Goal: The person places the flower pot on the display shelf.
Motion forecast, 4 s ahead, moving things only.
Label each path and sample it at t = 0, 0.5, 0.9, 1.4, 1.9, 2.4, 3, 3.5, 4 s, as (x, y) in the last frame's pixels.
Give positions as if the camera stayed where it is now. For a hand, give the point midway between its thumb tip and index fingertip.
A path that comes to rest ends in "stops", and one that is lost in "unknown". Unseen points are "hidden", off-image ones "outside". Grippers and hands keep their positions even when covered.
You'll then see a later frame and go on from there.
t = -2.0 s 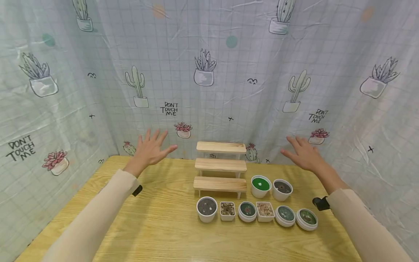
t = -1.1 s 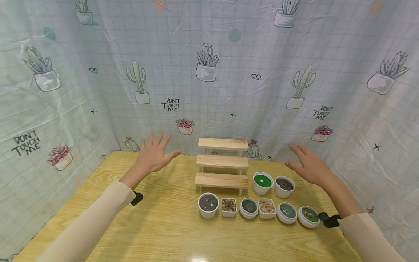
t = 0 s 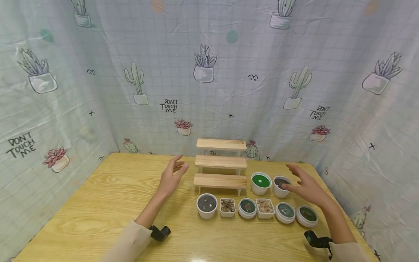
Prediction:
white round pot with dark soil: (282, 186) (282, 186) (282, 186) (282, 186) (282, 187) (282, 187) (283, 180) (282, 176) (279, 176)
left hand: (183, 160) (190, 164) (195, 171) (198, 177) stops
right hand: (283, 174) (280, 175) (280, 178) (279, 180) (278, 183) (278, 185) (279, 178) (278, 173) (276, 172)

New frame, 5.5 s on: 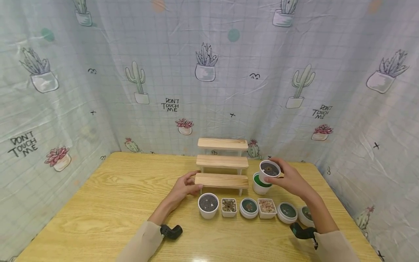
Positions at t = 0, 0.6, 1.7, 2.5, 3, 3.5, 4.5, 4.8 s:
white round pot with dark soil: (269, 171) (261, 164) (234, 146) (221, 137) (216, 135) (214, 136) stops
right hand: (266, 169) (256, 163) (230, 145) (219, 136) (215, 134) (213, 135) stops

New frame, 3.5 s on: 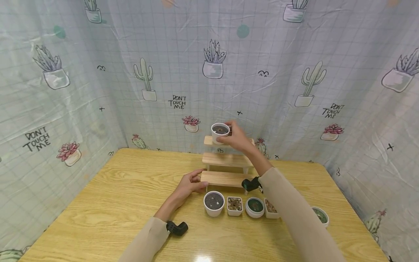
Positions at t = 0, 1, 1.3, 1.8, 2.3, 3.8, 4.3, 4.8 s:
right hand: (219, 132) (217, 132) (217, 132) (217, 132) (222, 134) (255, 156) (265, 164) (268, 168)

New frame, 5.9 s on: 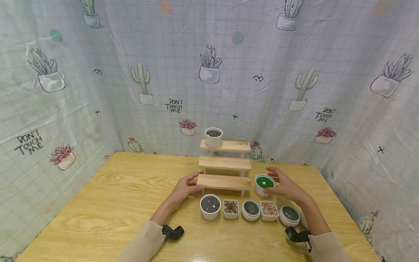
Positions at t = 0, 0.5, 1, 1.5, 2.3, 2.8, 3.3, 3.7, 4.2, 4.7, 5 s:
white round pot with bright green filling: (264, 186) (265, 185) (265, 186) (265, 185) (266, 184) (266, 181) (267, 176) (266, 173) (265, 172) (262, 171) (260, 166)
right hand: (264, 178) (264, 182) (264, 183) (263, 184) (264, 184) (264, 180) (265, 175) (264, 172) (264, 170) (259, 169) (258, 165)

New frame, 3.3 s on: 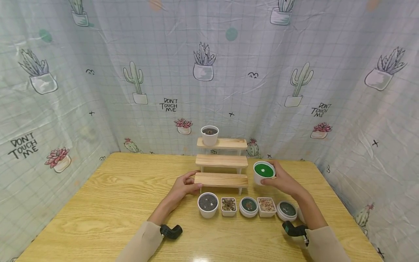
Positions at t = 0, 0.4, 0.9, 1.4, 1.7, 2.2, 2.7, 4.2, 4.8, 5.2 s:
white round pot with bright green filling: (264, 173) (263, 170) (262, 169) (258, 168) (256, 164) (251, 151) (243, 142) (235, 135) stops
right hand: (262, 172) (261, 169) (261, 167) (256, 167) (255, 162) (249, 151) (242, 140) (234, 133) stops

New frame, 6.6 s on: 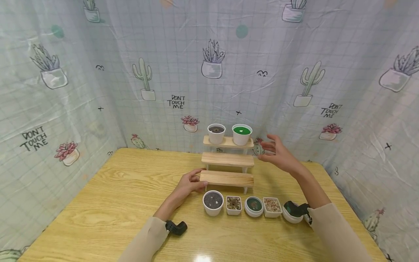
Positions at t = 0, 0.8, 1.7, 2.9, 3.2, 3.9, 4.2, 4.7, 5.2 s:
shallow white round pot with dark green filling: hidden (316, 216) (316, 216) (315, 217) (315, 216) (315, 210) (315, 207) (313, 201) (307, 196)
right hand: (262, 144) (288, 168) (305, 189) (313, 214) (313, 214) (312, 207) (312, 204) (309, 199) (302, 193)

